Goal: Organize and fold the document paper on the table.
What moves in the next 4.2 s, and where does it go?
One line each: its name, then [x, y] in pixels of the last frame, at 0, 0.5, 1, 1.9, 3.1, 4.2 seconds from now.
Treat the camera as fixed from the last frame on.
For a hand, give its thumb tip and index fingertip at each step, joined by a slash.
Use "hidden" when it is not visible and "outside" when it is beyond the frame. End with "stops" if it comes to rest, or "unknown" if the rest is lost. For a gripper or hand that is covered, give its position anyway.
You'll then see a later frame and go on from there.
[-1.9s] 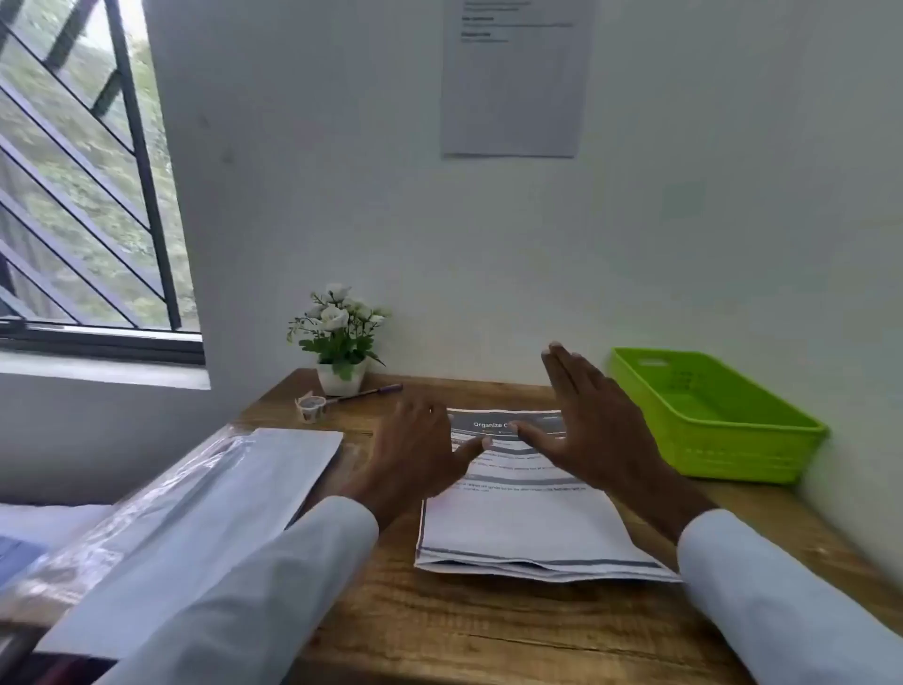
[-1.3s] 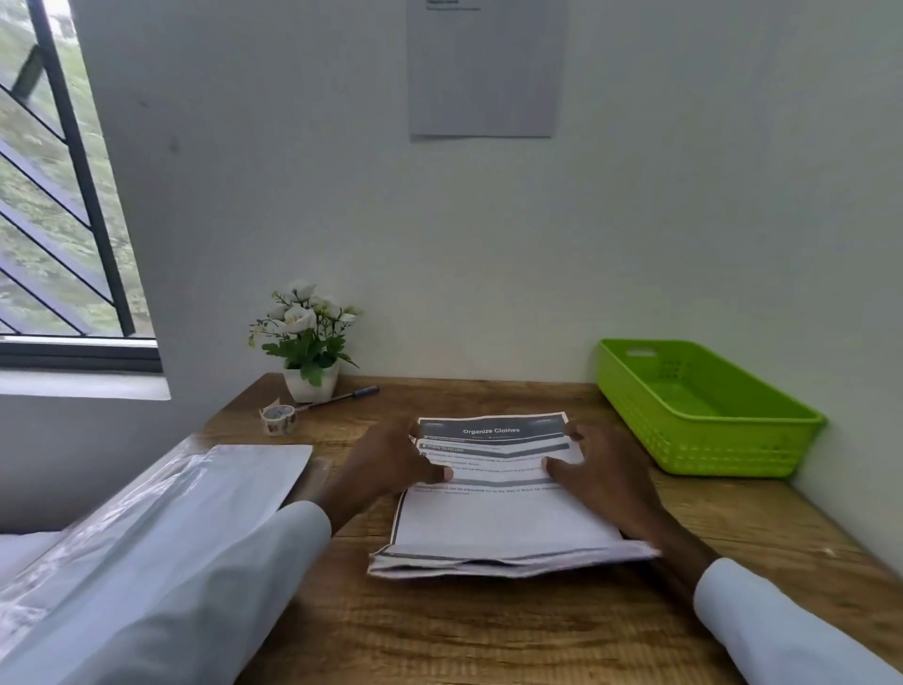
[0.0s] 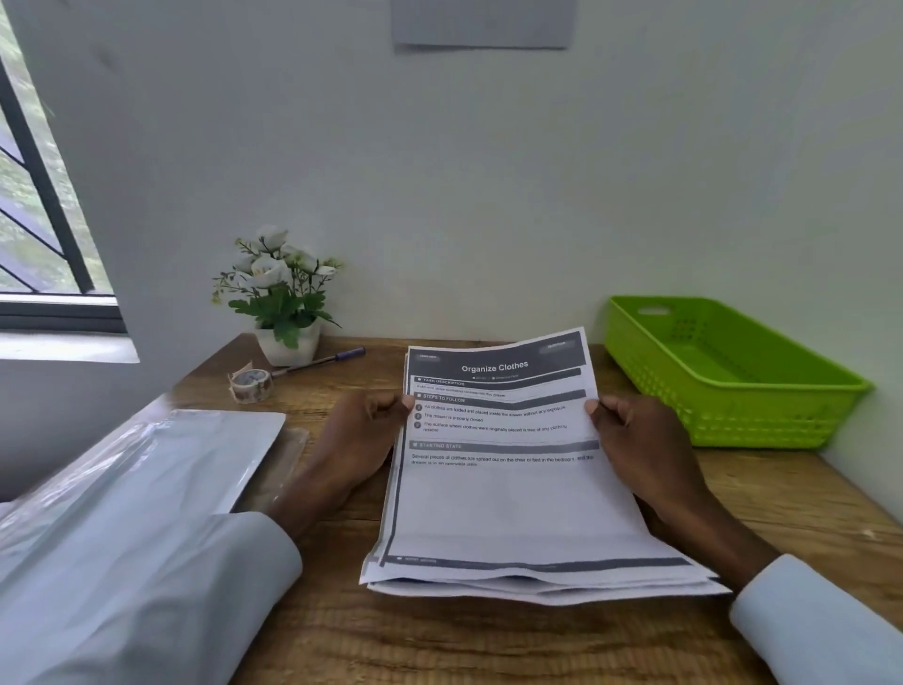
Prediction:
printed sheet titled Organize Clothes: [505, 459] [501, 444] [495, 402] [505, 478] [479, 442] [498, 437]
stack of printed sheets: [508, 476] [506, 479] [516, 514] stops
left hand: [415, 397]/[435, 405] [416, 381]/[418, 374] [421, 387]/[429, 373] [442, 395]/[438, 403] [416, 366]/[417, 374] [445, 411]/[441, 408]
right hand: [589, 400]/[573, 411] [582, 386]/[580, 373] [555, 401]/[541, 385] [564, 419]/[560, 397] [547, 404]/[542, 398] [555, 407]/[557, 386]

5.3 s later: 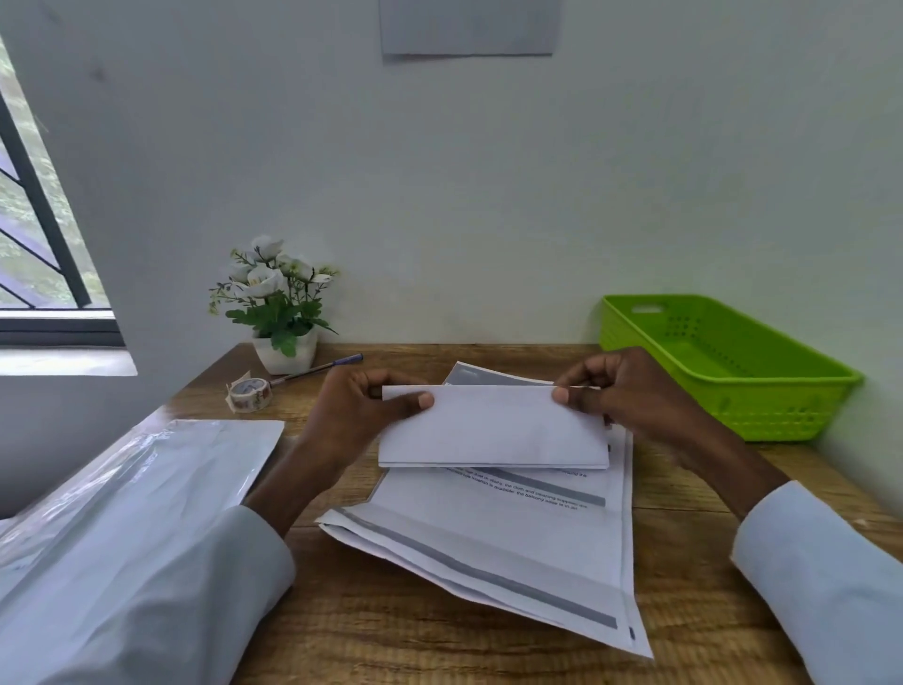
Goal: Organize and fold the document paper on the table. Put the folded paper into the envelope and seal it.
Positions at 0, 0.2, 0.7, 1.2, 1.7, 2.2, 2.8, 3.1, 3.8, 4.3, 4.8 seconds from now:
printed sheet titled Organize Clothes: [494, 427] [490, 454] [488, 475] [488, 475] [488, 475] [488, 475] [488, 475] [488, 475] [488, 475] [488, 475] [479, 457]
long white envelope: [148, 516] [148, 516] [148, 516] [148, 516] [145, 582] [141, 569] [243, 429] [332, 411] [412, 385] [384, 397] [339, 397]
left hand: [429, 399]/[426, 391] [427, 431]/[426, 418] [419, 403]/[405, 414] [212, 440]/[191, 441] [214, 444]/[181, 433] [176, 425]/[166, 415] [306, 319]/[312, 327] [396, 322]/[408, 335] [454, 463]/[448, 317] [436, 453]/[415, 327] [396, 446]/[377, 344]
right hand: [554, 394]/[557, 393] [551, 432]/[554, 422] [455, 405]/[466, 399] [238, 474]/[251, 474] [239, 497]/[265, 454] [239, 470]/[252, 441] [390, 350]/[395, 331] [463, 372]/[467, 358] [500, 357]/[480, 354] [508, 342]/[482, 345] [453, 477]/[464, 420]

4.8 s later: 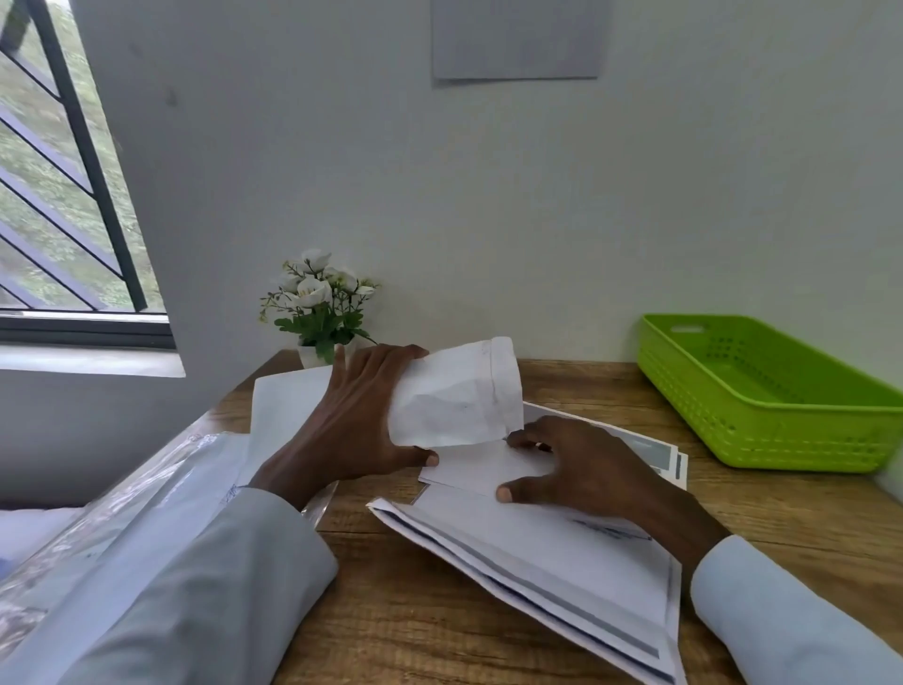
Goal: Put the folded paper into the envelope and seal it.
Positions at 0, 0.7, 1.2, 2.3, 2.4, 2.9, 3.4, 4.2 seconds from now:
printed sheet titled Organize Clothes: [525, 473] [590, 422] [571, 477] hidden hidden hidden hidden hidden
long white envelope: [388, 407] [359, 389] [422, 403] [431, 405] [426, 404] [442, 407] [479, 353] [495, 388]
left hand: [438, 458]/[421, 356] [400, 434]/[391, 347] [434, 452]/[472, 373] [442, 451]/[464, 363] [443, 451]/[459, 359] [465, 455]/[475, 363] [495, 411]/[427, 297] [490, 402]/[475, 381]
right hand: [494, 491]/[504, 435] [584, 397]/[576, 374] [535, 428]/[523, 401] [550, 435]/[545, 430] [552, 431]/[543, 425] [549, 433]/[541, 437] [510, 390]/[513, 384] [525, 390]/[528, 377]

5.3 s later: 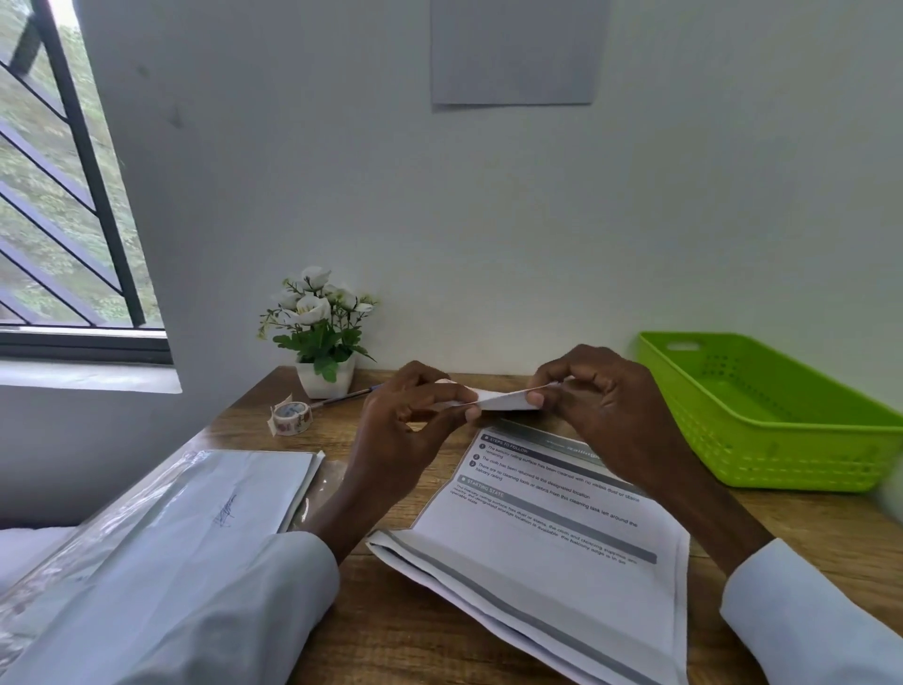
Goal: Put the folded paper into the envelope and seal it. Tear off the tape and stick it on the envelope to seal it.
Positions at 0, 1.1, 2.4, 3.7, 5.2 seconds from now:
long white envelope: [497, 400] [572, 440] [516, 483] [554, 481] [554, 481]
left hand: [474, 409]/[473, 390] [462, 408]/[459, 397] [403, 511]/[421, 458] [268, 425]/[277, 414] [294, 427]/[307, 406]
right hand: [528, 395]/[532, 390] [453, 386]/[459, 388] [549, 507]/[533, 461] [311, 419]/[309, 405] [334, 398]/[324, 382]

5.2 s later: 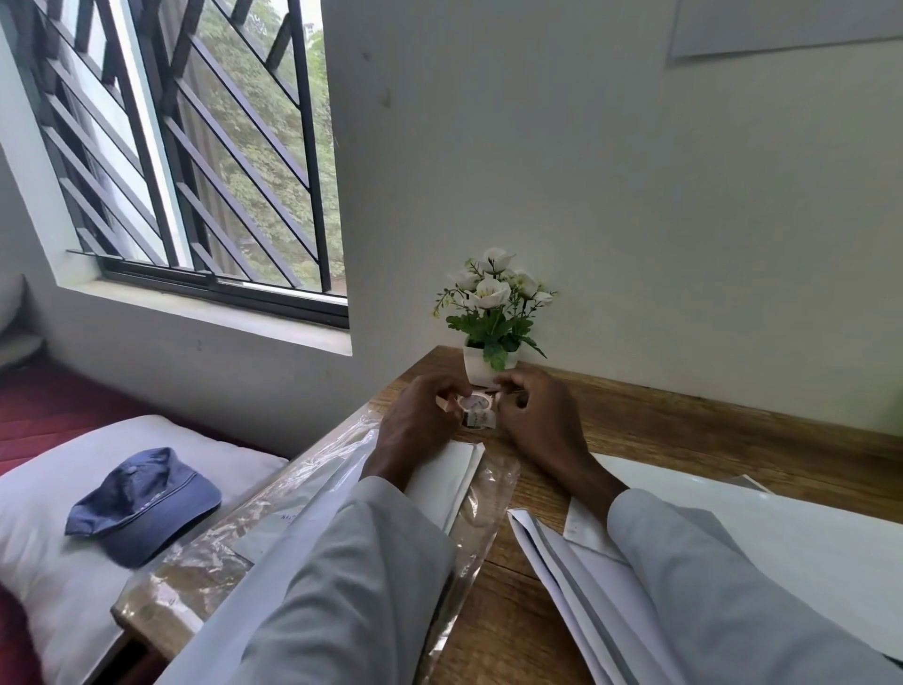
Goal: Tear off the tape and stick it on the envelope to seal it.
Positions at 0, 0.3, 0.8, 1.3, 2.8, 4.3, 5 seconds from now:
long white envelope: [755, 544] [755, 544] [755, 544] [755, 544] [755, 544] [751, 518] [694, 586]
small piece of patterned tape: hidden hidden [499, 414] [511, 394] [811, 513] [864, 516] [802, 547]
left hand: [461, 413]/[475, 394] [474, 412]/[482, 396] [471, 408]/[475, 396] [472, 407]/[476, 390] [804, 517]/[786, 526] [689, 532]/[679, 536] [791, 615]/[715, 567]
right hand: [505, 390]/[495, 372] [484, 404]/[482, 391] [508, 412]/[498, 397] [525, 393]/[520, 380] [839, 518]/[843, 496] [893, 528]/[880, 496] [822, 555]/[820, 522]

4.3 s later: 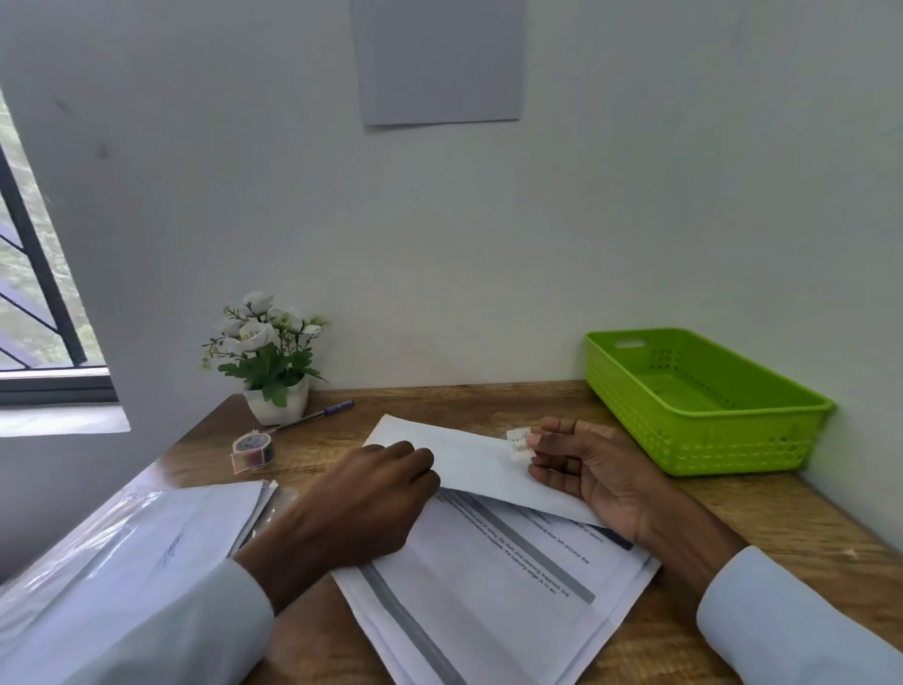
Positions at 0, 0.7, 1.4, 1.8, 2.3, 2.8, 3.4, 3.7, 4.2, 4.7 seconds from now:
long white envelope: [487, 469] [439, 536] [423, 533] [423, 539] [422, 540] [422, 540] [422, 540] [422, 540] [435, 525] [479, 404]
small piece of patterned tape: [521, 443] [489, 478] [547, 464] [540, 484] [539, 488] [537, 490] [533, 490] [533, 490] [522, 442] [513, 262]
left hand: [417, 496]/[416, 502] [461, 529]/[431, 515] [522, 520]/[505, 461] [520, 524]/[516, 469] [517, 520]/[530, 479] [518, 522]/[530, 478] [525, 528]/[515, 470] [532, 533]/[502, 470] [475, 449]/[465, 461] [475, 299]/[480, 316]
right hand: [528, 446]/[532, 427] [494, 479]/[500, 456] [555, 468]/[567, 461] [546, 483]/[571, 466] [545, 487]/[569, 463] [529, 490]/[563, 467] [518, 490]/[552, 488] [526, 480]/[561, 483] [530, 457]/[550, 462] [544, 404]/[543, 404]

